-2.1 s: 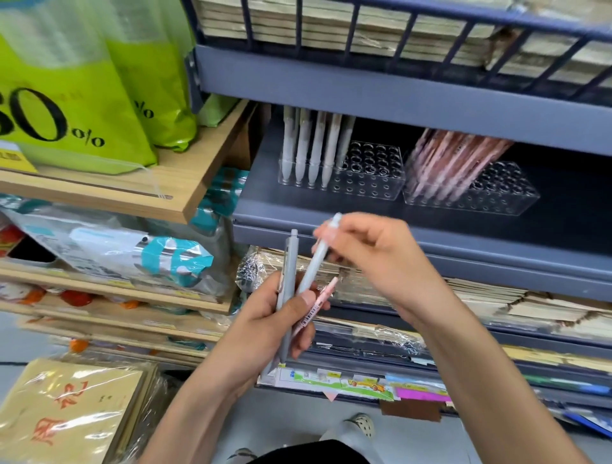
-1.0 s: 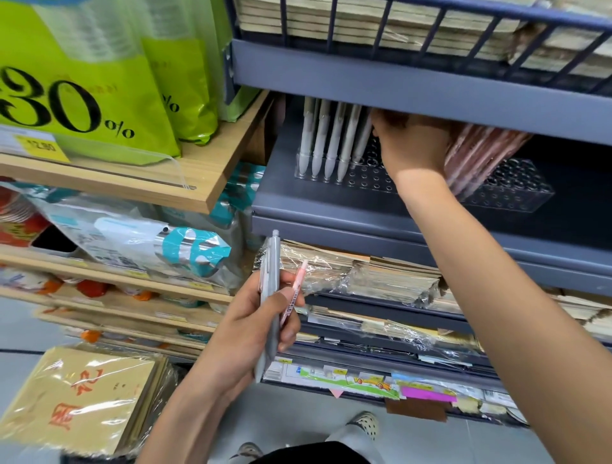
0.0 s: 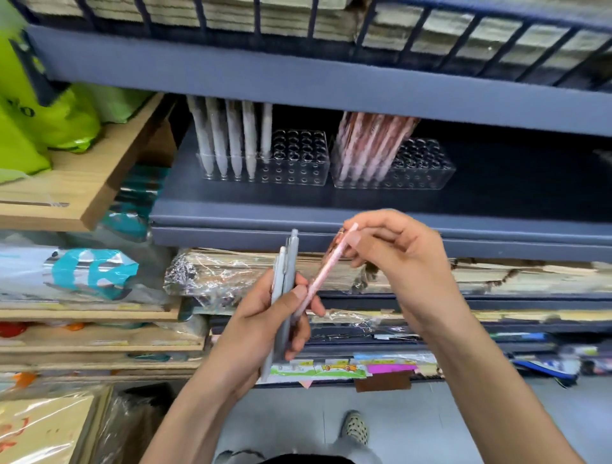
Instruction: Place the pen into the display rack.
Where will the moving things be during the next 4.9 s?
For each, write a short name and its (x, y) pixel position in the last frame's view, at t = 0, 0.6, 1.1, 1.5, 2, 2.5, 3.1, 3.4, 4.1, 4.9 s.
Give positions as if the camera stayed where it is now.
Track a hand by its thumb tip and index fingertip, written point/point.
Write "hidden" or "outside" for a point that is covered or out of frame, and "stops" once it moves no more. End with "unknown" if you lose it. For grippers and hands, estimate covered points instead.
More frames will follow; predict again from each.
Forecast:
pink patterned pen: (325, 271) (437, 192) (424, 132) hidden hidden hidden hidden hidden hidden hidden
gray pen: (288, 290) (363, 259) (375, 266) (367, 274) (348, 281) (321, 273) (283, 129) hidden hidden hidden
white pen: (274, 308) (355, 281) (360, 289) (350, 299) (322, 306) (290, 305) (199, 326) (201, 313) (236, 266) (341, 128)
left hand: (302, 287)/(303, 290) (376, 258)/(378, 258) (373, 263)/(378, 277) (363, 272)/(368, 278) (337, 285)/(347, 278) (304, 281)/(319, 280) (201, 288)/(236, 294) (207, 292)/(217, 286) (231, 281)/(232, 278) (228, 168)/(182, 133)
right hand: (349, 238)/(345, 230) (423, 204)/(425, 190) (437, 137)/(428, 143) (412, 133)/(404, 130) (420, 133)/(413, 131) (332, 243)/(329, 243) (301, 115)/(304, 120) (263, 89)/(284, 90) (243, 231)/(246, 235) (335, 141)/(333, 139)

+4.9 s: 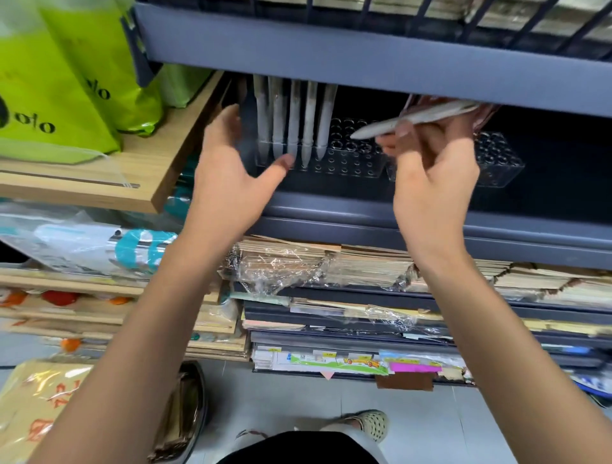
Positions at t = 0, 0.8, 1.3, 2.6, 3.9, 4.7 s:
white pen: (416, 118) (338, 114) (336, 123) (320, 124) (323, 127) hidden
left hand: (287, 156)/(242, 119) (294, 151)/(278, 122) (292, 150)/(274, 120) (294, 150)/(276, 123) (272, 147)/(245, 120) outside
right hand: (406, 131)/(404, 129) (356, 96)/(362, 95) (348, 104)/(351, 82) (324, 132)/(328, 130) (348, 132)/(345, 128) outside

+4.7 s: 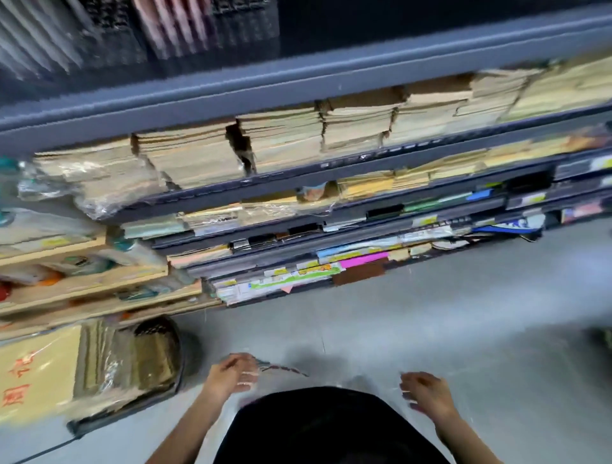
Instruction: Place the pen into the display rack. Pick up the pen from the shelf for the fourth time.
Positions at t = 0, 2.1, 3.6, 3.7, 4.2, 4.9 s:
left hand: (246, 363)/(254, 365) outside outside outside outside outside
right hand: (402, 381)/(402, 389) outside outside outside outside outside

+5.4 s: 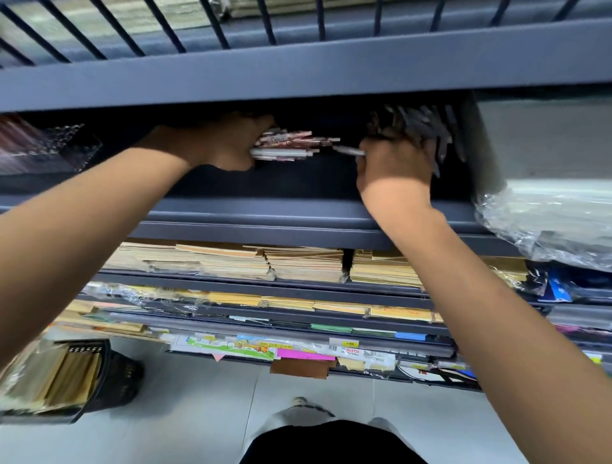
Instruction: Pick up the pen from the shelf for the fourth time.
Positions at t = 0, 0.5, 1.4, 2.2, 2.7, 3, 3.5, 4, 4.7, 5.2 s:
bunch of gray, white and pink pens: (273, 145) (266, 155) (250, 158) (251, 154) (258, 159) (261, 158) (268, 158) (262, 154) (262, 125) (244, 135)
translucent gray pen: (358, 152) (333, 155) (287, 159) (287, 159) (287, 159) (287, 159) (287, 159) (315, 147) (325, 147) (328, 149)
left hand: (249, 163)/(264, 134) (265, 178)/(267, 125) (226, 119)/(227, 130) (235, 126)/(243, 124) (240, 129)/(247, 126) (240, 134)/(248, 131) (257, 125)/(251, 114) (254, 179)/(279, 113) (266, 136)/(268, 114) unknown
right hand: (372, 159)/(369, 149) (368, 135)/(365, 133) (289, 118)/(285, 126) (245, 183)/(256, 175) (277, 143)/(297, 128) (300, 114)/(311, 124) (307, 120)/(293, 120) (366, 149)/(380, 132) (363, 157)/(377, 133) (363, 158)/(377, 154)

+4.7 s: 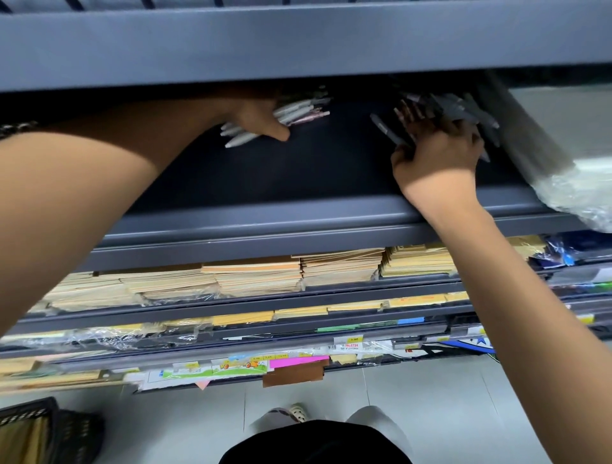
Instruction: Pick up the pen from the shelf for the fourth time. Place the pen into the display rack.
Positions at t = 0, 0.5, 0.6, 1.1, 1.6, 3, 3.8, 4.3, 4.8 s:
bunch of gray, white and pink pens: (273, 119) (265, 130) (263, 132) (252, 148) (162, 251) outside outside outside outside
translucent gray pen: (397, 137) (393, 139) (391, 141) (412, 119) (356, 167) outside outside outside outside
pale pink pen with copper clip: hidden hidden hidden (242, 186) (212, 297) outside outside outside outside
right hand: (407, 148)/(414, 122) (407, 149)/(414, 144) (407, 148)/(413, 141) (422, 128)/(422, 116) (359, 172)/(351, 185) outside outside outside outside

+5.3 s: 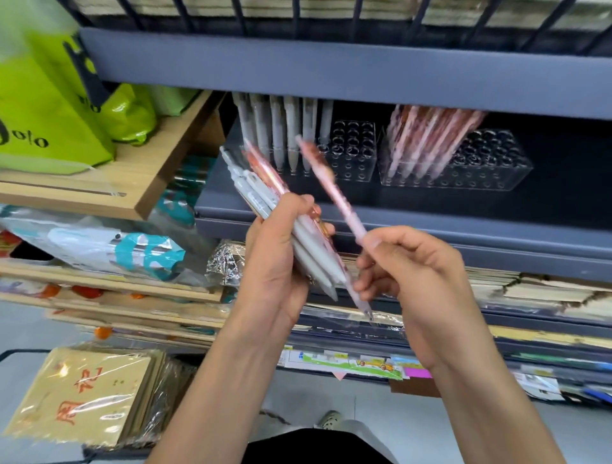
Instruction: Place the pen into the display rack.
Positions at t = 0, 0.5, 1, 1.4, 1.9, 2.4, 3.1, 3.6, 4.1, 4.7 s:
bunch of gray, white and pink pens: (287, 220) (275, 209) (308, 228) (332, 254) (346, 257) (357, 271) (355, 240) (349, 239) (335, 263) (330, 270)
pink pen with orange clip: (337, 194) (422, 218) (573, 168) (549, 125) (480, 130) (470, 149) (495, 142) (495, 142) hidden hidden
pale pink pen with copper clip: (339, 266) (323, 256) (361, 265) (389, 294) (400, 294) (415, 309) (420, 285) (513, 210) (535, 129) (471, 142)
left hand: (313, 198)/(307, 206) (296, 193)/(299, 197) (333, 212)/(331, 215) (361, 242)/(356, 244) (372, 243)/(369, 245) (379, 251)/(386, 260) (376, 228)/(398, 231) (372, 224)/(388, 229) (365, 253)/(374, 251) (358, 262)/(374, 264)
right hand: (366, 245)/(360, 249) (417, 277)/(401, 259) (502, 205)/(508, 198) (499, 126)/(502, 128) (450, 150)/(451, 137) (456, 125)/(454, 114) (431, 307)/(429, 305) (479, 257)/(487, 250) (519, 139)/(518, 143) (463, 145)/(469, 151)

